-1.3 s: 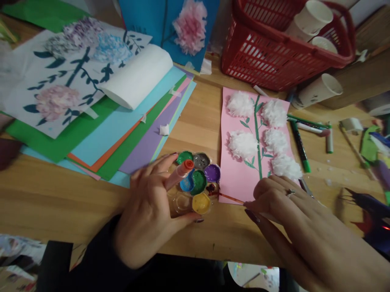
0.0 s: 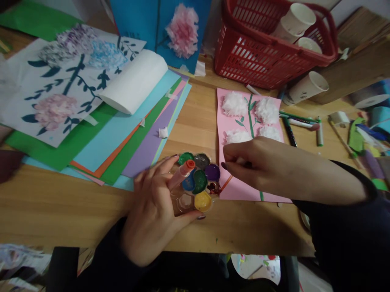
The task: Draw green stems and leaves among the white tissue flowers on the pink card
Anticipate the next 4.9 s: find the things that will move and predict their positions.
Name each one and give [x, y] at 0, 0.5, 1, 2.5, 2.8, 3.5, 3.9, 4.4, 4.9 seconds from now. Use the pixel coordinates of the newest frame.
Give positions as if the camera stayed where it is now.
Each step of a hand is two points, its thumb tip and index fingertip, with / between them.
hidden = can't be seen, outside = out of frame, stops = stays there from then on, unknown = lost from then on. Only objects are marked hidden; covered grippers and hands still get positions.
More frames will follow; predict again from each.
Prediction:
pink lip gloss tube: [180, 174] [182, 174] [201, 194] [239, 240] [222, 232] [185, 184] [184, 178] [183, 179] [181, 179]
lip gloss applicator wand: [232, 176] [232, 170] [296, 177] [277, 230] [279, 222] [256, 201] [245, 202] [242, 209] [235, 209]
left hand: [200, 206]/[183, 170] [203, 206]/[183, 167] [183, 201]/[182, 197] [216, 238]/[230, 225] [198, 235]/[204, 243] [204, 216]/[192, 180] [203, 211]/[192, 168] [200, 207]/[191, 167] [200, 207]/[191, 175]
right hand: [226, 165]/[240, 174] [222, 153]/[251, 164] [332, 170]/[314, 173] [275, 219]/[269, 234] [305, 211]/[301, 226] [268, 204]/[266, 205] [251, 206]/[251, 206] [255, 218]/[248, 214] [268, 224]/[240, 222]

